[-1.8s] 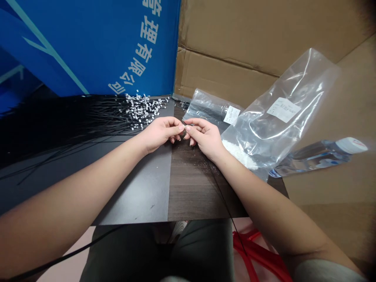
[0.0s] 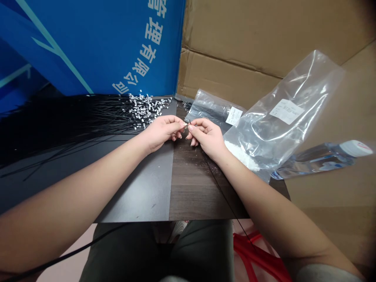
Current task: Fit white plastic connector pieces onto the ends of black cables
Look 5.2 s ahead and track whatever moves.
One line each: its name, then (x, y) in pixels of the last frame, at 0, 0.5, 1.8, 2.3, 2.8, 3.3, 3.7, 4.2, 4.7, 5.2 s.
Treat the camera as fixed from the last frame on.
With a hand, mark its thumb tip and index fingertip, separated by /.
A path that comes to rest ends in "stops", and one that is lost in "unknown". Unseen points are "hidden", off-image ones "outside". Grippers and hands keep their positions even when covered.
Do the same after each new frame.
right hand: (187, 126)/(190, 127) (186, 129)/(187, 134) (187, 132)/(189, 136) stops

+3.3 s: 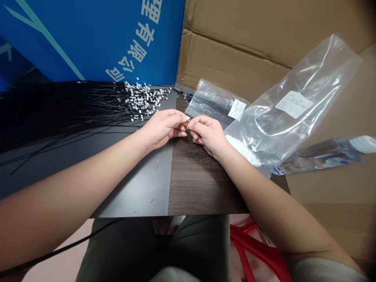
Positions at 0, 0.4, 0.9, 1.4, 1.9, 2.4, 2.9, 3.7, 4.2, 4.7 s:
thin black cable: (224, 177) (225, 177) (225, 178) (225, 177) (225, 177) (225, 177) (222, 177) (223, 178) (218, 176) (206, 179)
right hand: (188, 126)/(190, 128) (189, 127)/(190, 128) (189, 126)/(191, 128) (188, 125)/(191, 128) (189, 124)/(192, 127) (189, 125)/(191, 128) (187, 119)/(190, 124) (188, 125)/(190, 127) (190, 121)/(187, 117) (191, 118)/(191, 121)

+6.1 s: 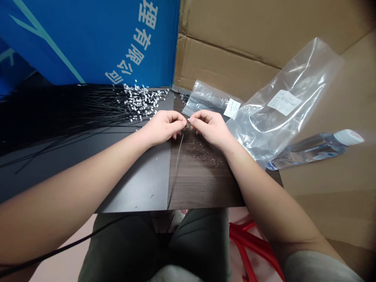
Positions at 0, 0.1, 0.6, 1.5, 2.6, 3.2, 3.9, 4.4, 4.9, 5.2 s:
thin black cable: (175, 175) (175, 176) (175, 176) (171, 177) (171, 177) (169, 177) stops

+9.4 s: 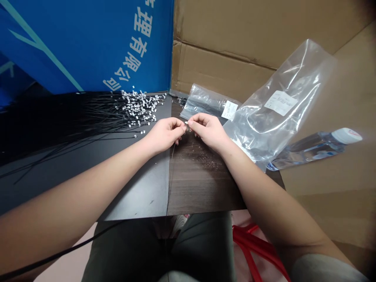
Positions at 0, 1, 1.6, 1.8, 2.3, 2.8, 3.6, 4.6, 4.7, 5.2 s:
thin black cable: (170, 183) (166, 183) (164, 183) (162, 183) (162, 184) (161, 184) (160, 184) (160, 185) (163, 186) (162, 189)

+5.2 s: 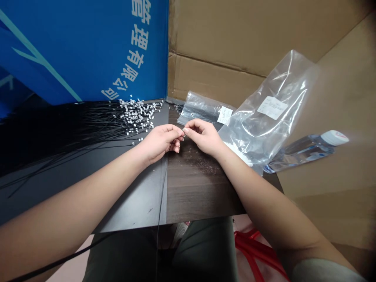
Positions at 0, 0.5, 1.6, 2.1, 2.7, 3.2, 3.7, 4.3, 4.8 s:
thin black cable: (162, 196) (152, 175) hidden hidden hidden hidden hidden hidden hidden
small white plastic connector: (184, 130) (200, 114) hidden hidden hidden hidden hidden hidden hidden
thin black cable: hidden hidden hidden hidden hidden (178, 107) (374, 115) (191, 172) (185, 169)
left hand: (186, 134)/(182, 136) (177, 134)/(174, 135) (220, 175)/(207, 175) (213, 169)/(196, 167) (214, 167)/(198, 166) (216, 165)/(199, 165) (212, 156)/(202, 158) (206, 140)/(194, 144) (200, 135)/(192, 141)
right hand: (183, 130)/(186, 132) (199, 113)/(202, 117) (186, 112)/(183, 115) (175, 107)/(173, 108) (178, 104)/(176, 107) (184, 81)/(180, 81) outside (196, 112)/(197, 109) (191, 118)/(192, 121)

